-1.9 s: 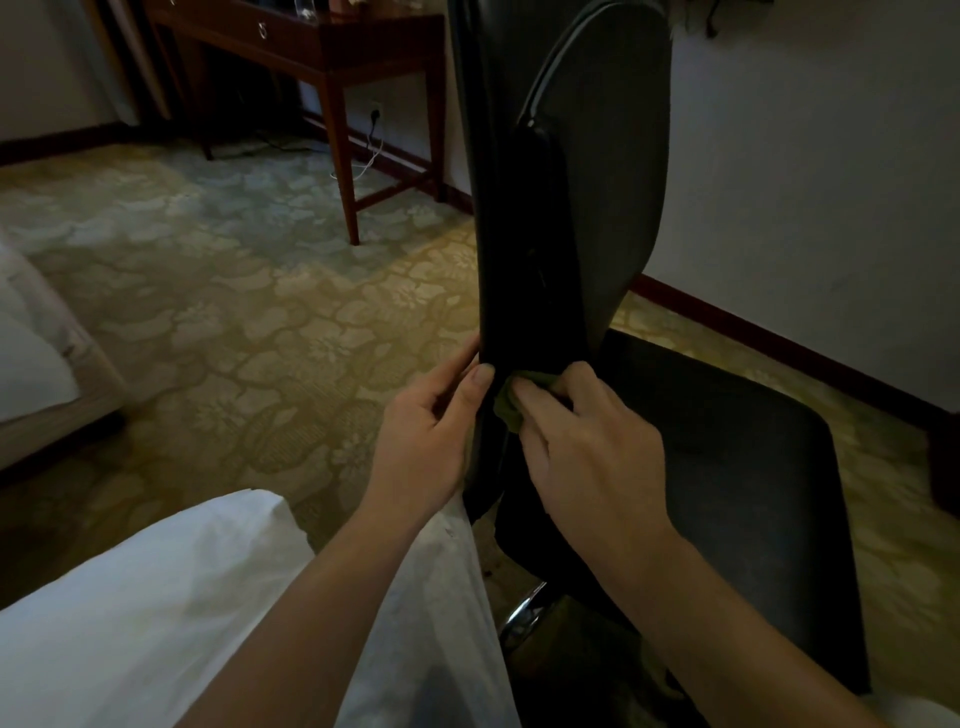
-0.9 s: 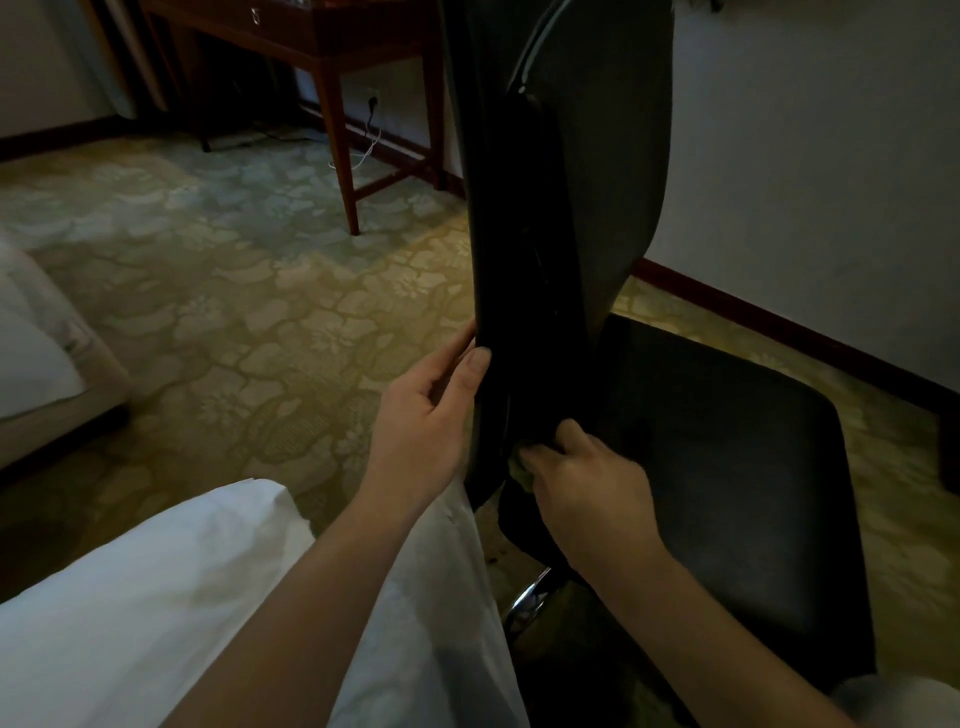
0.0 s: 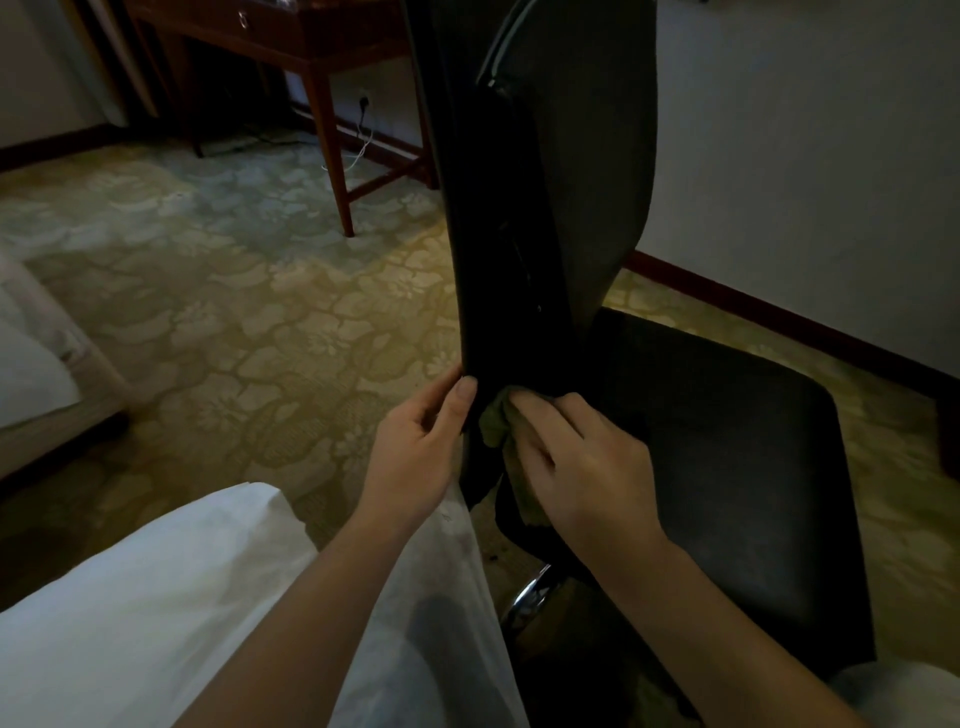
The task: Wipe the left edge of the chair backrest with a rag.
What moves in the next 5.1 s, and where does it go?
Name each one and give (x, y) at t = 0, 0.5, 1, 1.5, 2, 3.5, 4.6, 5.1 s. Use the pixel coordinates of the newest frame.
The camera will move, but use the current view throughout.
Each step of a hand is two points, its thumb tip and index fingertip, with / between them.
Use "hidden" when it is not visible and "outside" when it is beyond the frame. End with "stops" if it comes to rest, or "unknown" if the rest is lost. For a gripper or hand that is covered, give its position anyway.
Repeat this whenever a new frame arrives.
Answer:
olive green rag: (507, 438) (509, 464) (498, 455) (492, 427) (515, 463) (488, 455) (504, 467) (509, 494)
right hand: (524, 423)/(521, 394) (527, 456)/(520, 445) (512, 444)/(510, 434) (508, 407)/(510, 384) (533, 446)/(528, 424) (506, 438)/(502, 425) (522, 452)/(520, 426) (525, 478)/(519, 458)

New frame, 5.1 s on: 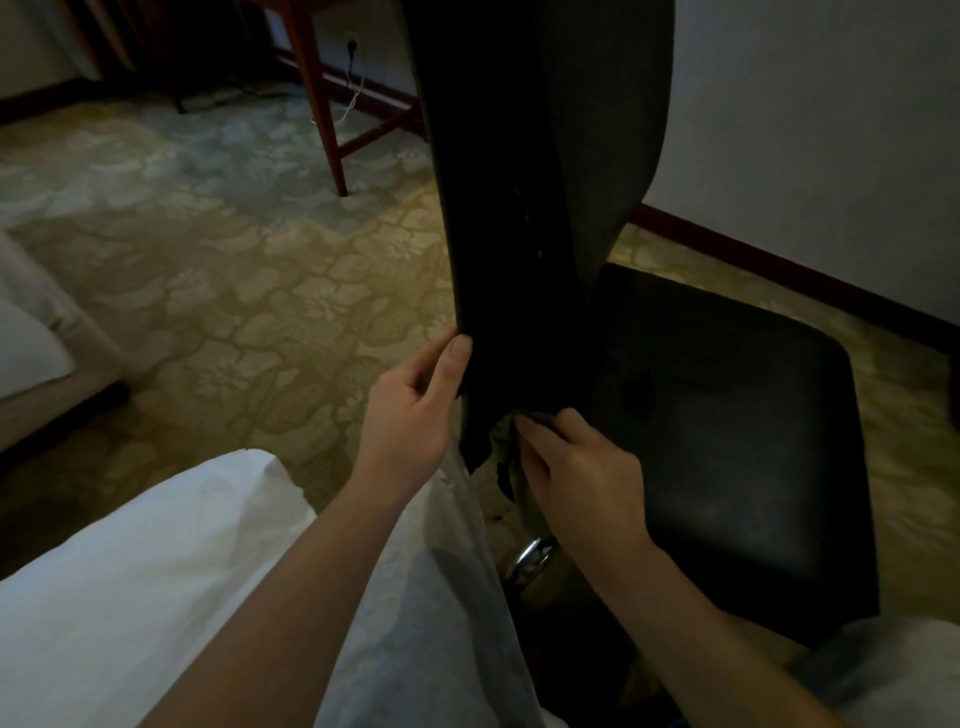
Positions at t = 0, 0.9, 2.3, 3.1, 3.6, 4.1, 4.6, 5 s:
olive green rag: (510, 458) (509, 437) (486, 443) (482, 484) (483, 476) (547, 471) (597, 303) (559, 7)
black leather swivel chair: (574, 255) (579, 255) (579, 258) (582, 262) (586, 263) (596, 264) (605, 194) (599, 147)
left hand: (465, 336)/(470, 327) (468, 354)/(474, 350) (473, 365)/(477, 357) (470, 370)/(480, 356) (477, 362)/(483, 366) (475, 369)/(478, 361) (467, 247)/(461, 173) outside
right hand: (527, 441)/(520, 420) (528, 420)/(527, 397) (503, 427)/(505, 403) (497, 459)/(491, 449) (497, 449)/(492, 434) (564, 457)/(565, 428) (621, 267)/(629, 208) outside

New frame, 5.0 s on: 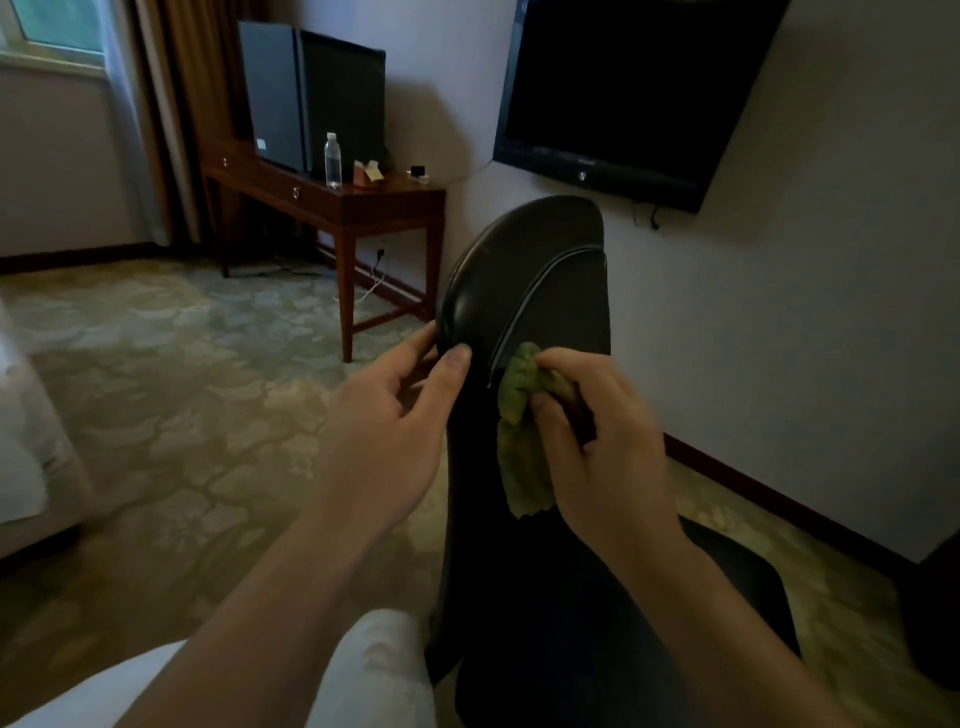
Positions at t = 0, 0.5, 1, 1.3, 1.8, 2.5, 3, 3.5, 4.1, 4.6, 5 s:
olive green rag: (523, 425) (499, 401) (513, 389) (513, 386) (522, 376) (532, 356) (516, 368) (517, 374) (521, 363) stops
black leather swivel chair: (540, 503) (533, 475) (532, 462) (535, 459) (543, 455) (547, 434) (540, 436) (536, 441) (528, 436) (533, 437) (536, 431)
left hand: (459, 350)/(465, 315) (478, 310)/(486, 343) (478, 314)/(482, 350) (476, 311)/(480, 352) (482, 297)/(483, 343) (476, 298)/(478, 333) (478, 301)/(461, 237) (472, 304)/(457, 245) stops
right hand: (539, 398)/(530, 361) (493, 379)/(488, 350) (510, 359)/(501, 323) (506, 350)/(501, 334) (515, 346)/(506, 327) (524, 322)/(520, 298) (513, 336)/(503, 305) (514, 342)/(503, 314) (517, 329)/(508, 306) (518, 324)/(509, 303) (514, 333)/(504, 310)

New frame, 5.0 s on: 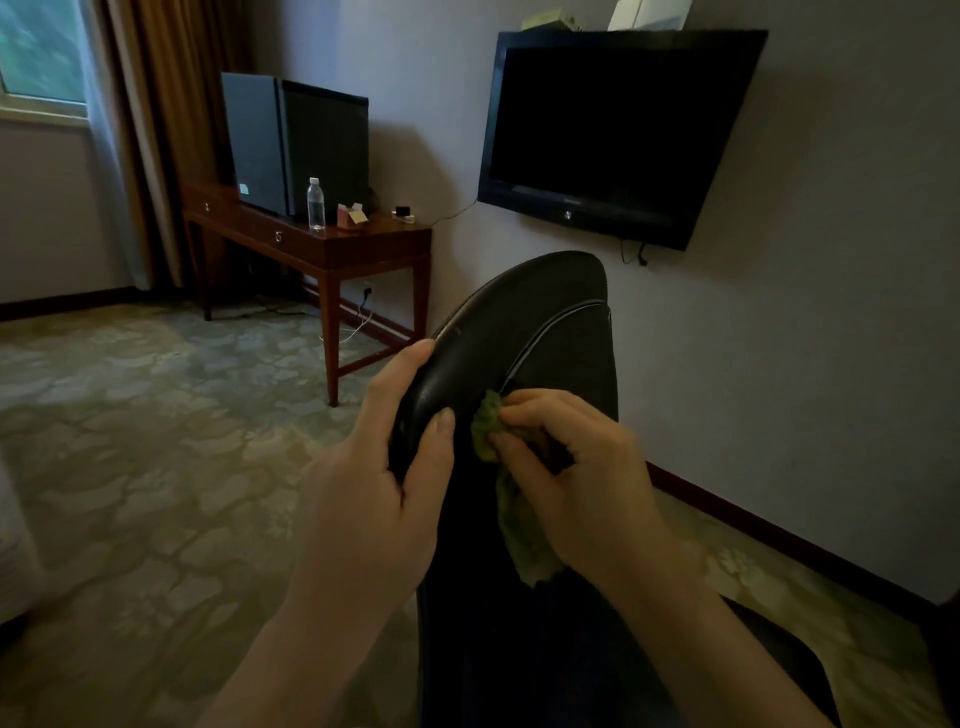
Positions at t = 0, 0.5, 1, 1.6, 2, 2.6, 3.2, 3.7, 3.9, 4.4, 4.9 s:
olive green rag: (510, 480) (517, 465) (518, 455) (511, 467) (533, 424) (533, 417) (530, 423) (541, 395) (527, 418) (539, 396) (543, 383)
black leather swivel chair: (531, 591) (528, 569) (526, 558) (528, 563) (530, 557) (529, 552) (534, 549) (530, 531) (531, 526) (526, 508) (517, 504)
left hand: (445, 419)/(431, 345) (448, 422)/(439, 348) (445, 419)/(437, 349) (444, 414)/(435, 344) (442, 416)/(437, 346) (443, 413)/(438, 342) (445, 413)/(443, 344) (448, 410)/(447, 341) (445, 408)/(449, 339) (442, 405)/(443, 336) (437, 387)/(436, 325)
right hand: (499, 440)/(487, 412) (509, 424)/(496, 399) (513, 418)/(503, 389) (506, 436)/(499, 408) (527, 387)/(520, 361) (526, 381)/(519, 356) (523, 383)/(513, 365) (536, 351)/(532, 337) (522, 383)/(513, 361) (535, 351)/(528, 338) (545, 342)/(540, 329)

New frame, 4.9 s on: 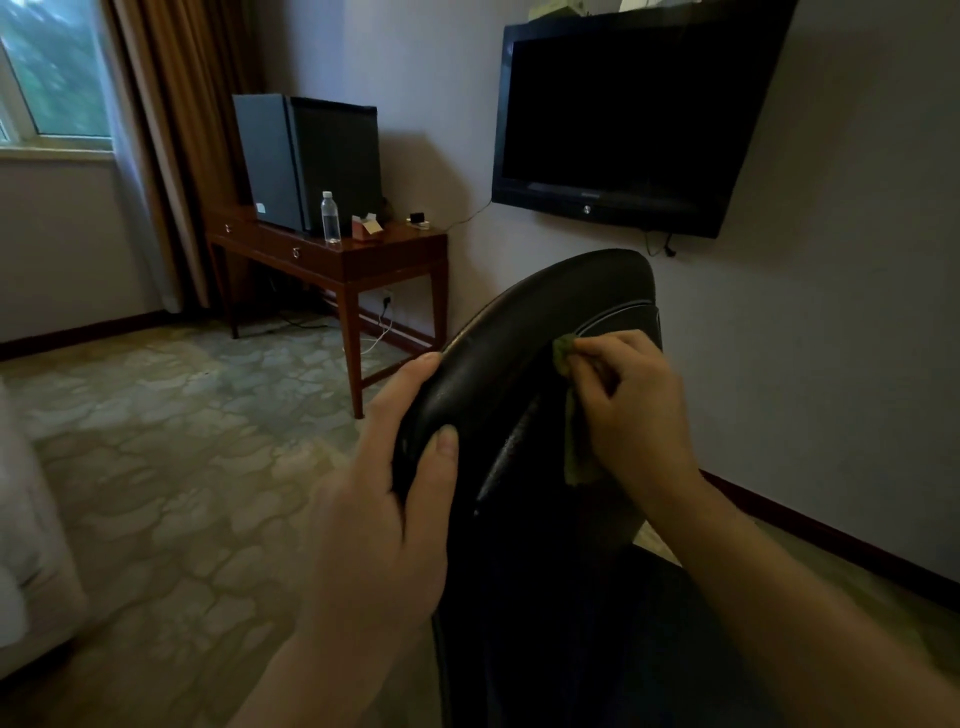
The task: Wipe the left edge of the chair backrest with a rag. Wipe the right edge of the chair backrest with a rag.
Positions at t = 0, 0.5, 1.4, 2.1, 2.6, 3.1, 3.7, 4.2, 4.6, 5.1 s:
olive green rag: (574, 405) (586, 392) (579, 404) (602, 368) (623, 346) (692, 353) (925, 366) outside outside outside
black leather swivel chair: (555, 570) (564, 574) (563, 554) (577, 513) (595, 482) (643, 470) (854, 493) outside outside outside
left hand: (451, 434)/(446, 357) (452, 403)/(444, 338) (449, 400)/(448, 335) (460, 353)/(467, 306) (586, 412)/(603, 331) (618, 375)/(641, 337) (923, 391)/(954, 394) outside outside outside
right hand: (574, 360)/(567, 344) (588, 347)/(583, 333) (576, 359)/(568, 340) (600, 327)/(595, 315) (635, 326)/(633, 294) (703, 341)/(714, 329) (922, 401)/(914, 375) outside outside outside

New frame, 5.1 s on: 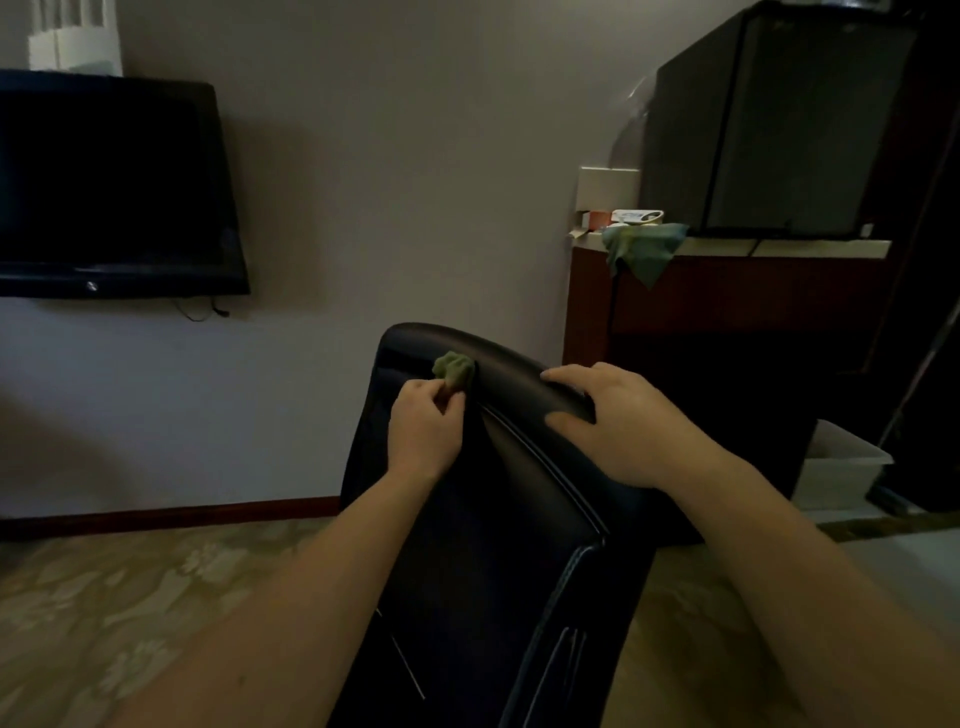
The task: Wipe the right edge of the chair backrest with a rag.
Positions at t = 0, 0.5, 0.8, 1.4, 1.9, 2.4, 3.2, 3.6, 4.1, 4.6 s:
olive green rag: (454, 375) (486, 396) (497, 409) (502, 415) (506, 419) (510, 424) (516, 426) (520, 435) (519, 436) (528, 447)
black leather swivel chair: (483, 582) (496, 622) (488, 629) (481, 643) (479, 646) (478, 646) (470, 651) stops
left hand: (459, 389)/(462, 394) (480, 404)/(485, 406) (489, 421)/(491, 410) (495, 424)/(499, 421) (501, 430)/(503, 427) (505, 437)/(509, 434) (508, 433)/(510, 431) (510, 444)/(511, 435) (509, 448)/(511, 429) (513, 462)/(513, 439)
right hand: (541, 407)/(538, 361) (567, 439)/(548, 402) (570, 450)/(551, 444) (588, 458)/(567, 476) (595, 477)/(566, 471) (589, 484)/(557, 441) (607, 507)/(585, 511) (608, 507)/(586, 514) stops

